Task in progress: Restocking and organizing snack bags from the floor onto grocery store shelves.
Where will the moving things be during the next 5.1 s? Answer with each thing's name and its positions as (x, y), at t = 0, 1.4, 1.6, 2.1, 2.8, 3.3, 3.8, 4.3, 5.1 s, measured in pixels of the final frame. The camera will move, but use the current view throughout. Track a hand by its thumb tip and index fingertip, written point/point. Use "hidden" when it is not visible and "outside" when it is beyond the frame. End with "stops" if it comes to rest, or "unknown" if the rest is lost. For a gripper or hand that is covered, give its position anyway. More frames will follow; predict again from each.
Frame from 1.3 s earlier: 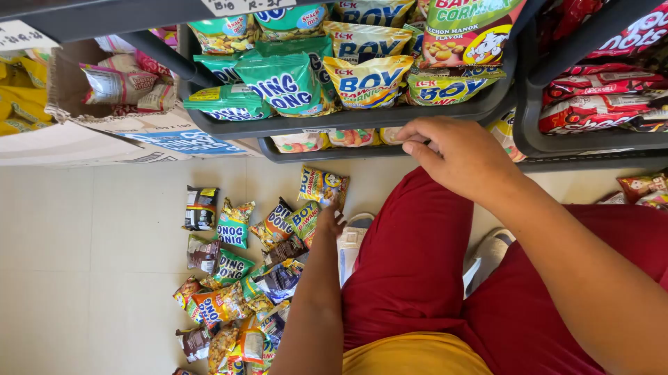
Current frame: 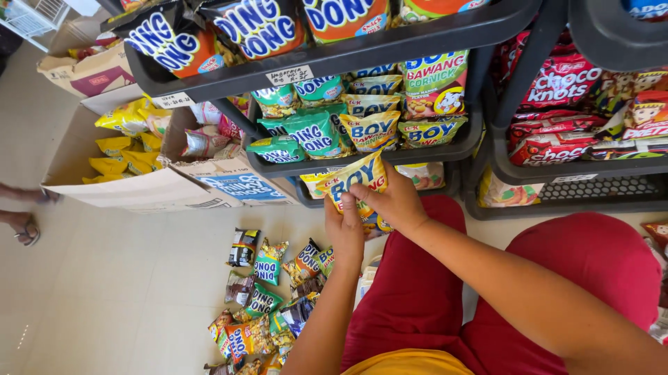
yellow and blue Boy Bawang snack bag: (357, 187) (402, 164) (386, 137) (342, 98) (341, 82) (338, 84) (355, 81) (360, 77) (338, 83)
left hand: (346, 193)/(337, 182) (397, 200)/(375, 154) (379, 160)/(364, 128) (369, 135)/(339, 102) (383, 143)/(362, 104) stops
right hand: (352, 191)/(363, 165) (407, 177)/(410, 144) (394, 161)/(378, 117) (366, 99)/(343, 88) (331, 42)/(333, 11) (336, 48)/(330, 14) (372, 65)/(368, 37) (380, 74)/(377, 50) (318, 43)/(316, 19)

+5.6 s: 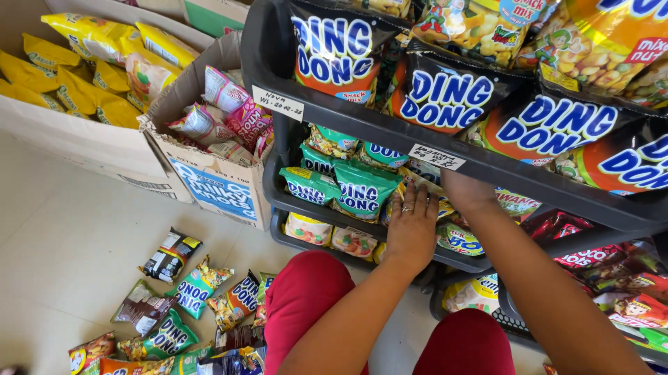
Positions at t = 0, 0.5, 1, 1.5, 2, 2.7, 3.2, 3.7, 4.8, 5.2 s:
yellow and blue Boy Bawang snack bag: (426, 172) (430, 169) (433, 166) stops
yellow and blue Boy Bawang snack bag: (232, 365) (232, 365) (232, 365) (232, 365) (232, 365) outside (375, 328) (474, 323) (432, 307) (463, 322)
left hand: (435, 235)/(433, 194) (433, 235)/(431, 195) (431, 234)/(433, 197) (439, 236)/(431, 190) (369, 297)/(364, 265) outside/(217, 359) (377, 339)/(392, 350) (476, 327)/(449, 310) (435, 310)/(416, 301) (454, 340)/(437, 297)
right hand: (445, 156)/(446, 151) (419, 149)/(423, 139) (430, 154)/(429, 138) (445, 193)/(439, 174) (486, 318)/(482, 313) (460, 305)/(455, 296) (428, 349)/(386, 303) (488, 314)/(481, 301) (439, 304)/(439, 295) (461, 347)/(476, 290)

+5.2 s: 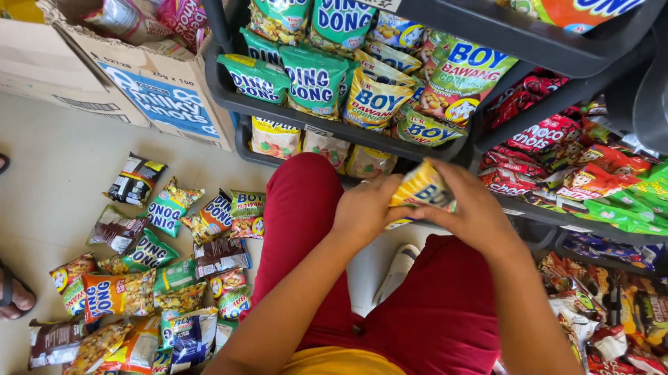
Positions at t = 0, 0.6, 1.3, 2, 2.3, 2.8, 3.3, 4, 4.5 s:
yellow and blue Boy Bawang snack bag: (420, 194) (409, 84) (399, 54) (396, 52) (391, 49) (397, 49) (399, 48) (393, 60) (393, 60)
left hand: (412, 213)/(397, 177) (393, 123)/(394, 95) (387, 132)/(388, 94) (386, 129)/(391, 94) (386, 129)/(391, 94) (388, 130)/(391, 93) (389, 130)/(393, 92) (383, 157)/(369, 118) (172, 308)/(166, 294)
right hand: (416, 214)/(431, 161) (426, 106)/(440, 78) (408, 58)/(422, 36) (412, 65)/(412, 54) (402, 77)/(405, 46) (425, 57)/(421, 37) (411, 65)/(428, 33) (415, 162)/(417, 151) (414, 200)/(412, 194)

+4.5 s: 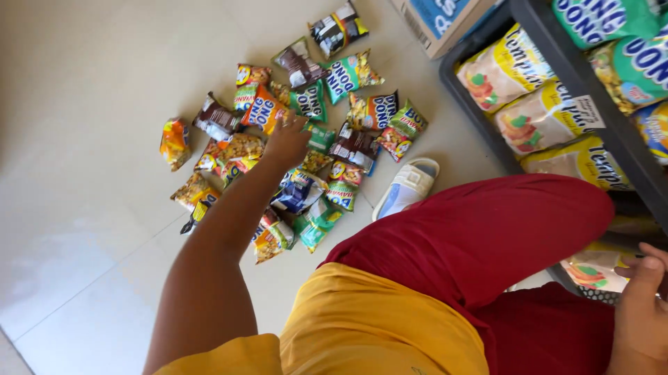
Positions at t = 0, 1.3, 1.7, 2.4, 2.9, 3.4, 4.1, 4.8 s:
yellow and blue Boy Bawang snack bag: (299, 193) (455, 187) (522, 155) (589, 176) (601, 214) (583, 231) outside outside
left hand: (305, 151)/(308, 137) (470, 202)/(493, 169) (543, 162)/(540, 121) (615, 207)/(602, 173) (621, 222)/(596, 180) (666, 250)/(625, 208) outside outside
right hand: (654, 260)/(646, 249) (548, 180)/(488, 167) (572, 211)/(625, 171) outside/(653, 224) (632, 241)/outside (593, 250)/outside outside outside

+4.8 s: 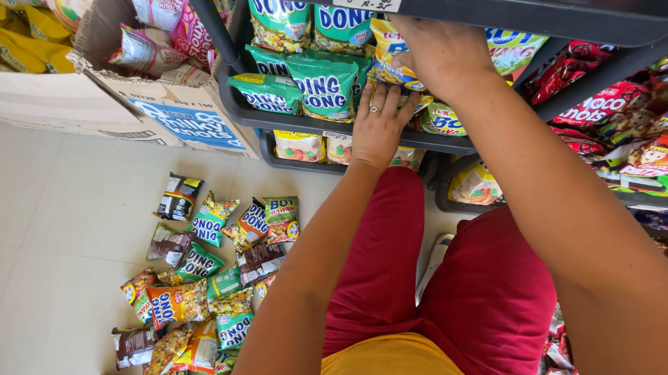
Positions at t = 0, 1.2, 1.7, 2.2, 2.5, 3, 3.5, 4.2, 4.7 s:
yellow and blue Boy Bawang snack bag: (399, 54) (401, 49) (400, 43) (412, 62) stops
green Ding Dong snack bag: (277, 365) (277, 365) (277, 365) (277, 365) (277, 365) (277, 365) (277, 365) (290, 358) (259, 309)
left hand: (399, 115)/(414, 91) (407, 109)/(414, 87) (404, 111)/(413, 80) (390, 126)/(406, 102) (344, 121)/(335, 56) (354, 109)/(361, 63) (276, 239)/(287, 198) (293, 359)/(274, 341) (243, 298)/(248, 294)
right hand: (397, 64)/(399, 20) (415, 65)/(416, 27) (406, 61)/(420, 10) (414, 115)/(419, 74) (435, 164)/(430, 148) (435, 164)/(430, 159) (463, 166)/(463, 151) (339, 215)/(336, 203) (321, 238)/(315, 236)

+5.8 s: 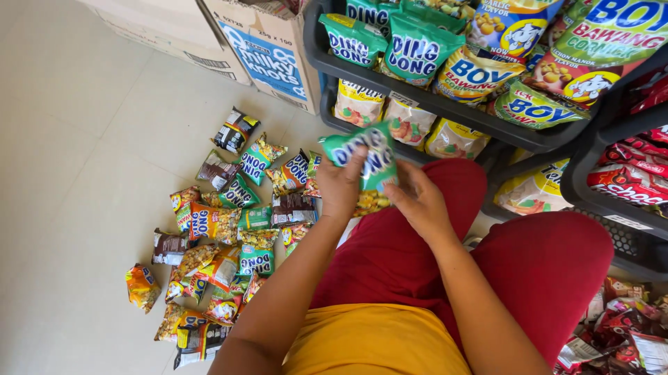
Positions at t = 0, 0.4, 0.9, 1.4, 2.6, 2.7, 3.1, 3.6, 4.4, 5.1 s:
green Ding Dong snack bag: (364, 167) (428, 173) (438, 166) (419, 163) (406, 144) (405, 136) (378, 130) outside outside outside
green Ding Dong snack bag: (353, 42) (353, 42) (374, 44) (383, 47) (383, 46) (378, 42) (360, 42) stops
left hand: (364, 148)/(356, 146) (374, 132)/(372, 123) (366, 58)/(379, 12) (378, 58)/(390, 17) (379, 55)/(362, 10) (374, 57)/(356, 6) (369, 156)/(365, 123) (307, 42)/(276, 22) (329, 43)/(315, 37) (335, 6)/outside
right hand: (386, 187)/(395, 159) (440, 163)/(447, 154) (470, 155)/(458, 147) (443, 152)/(437, 145) (431, 143)/(436, 124) (428, 133)/(434, 114) (397, 129)/(401, 109) (385, 155)/(387, 142) (386, 157)/(381, 155) (392, 160)/(387, 157)

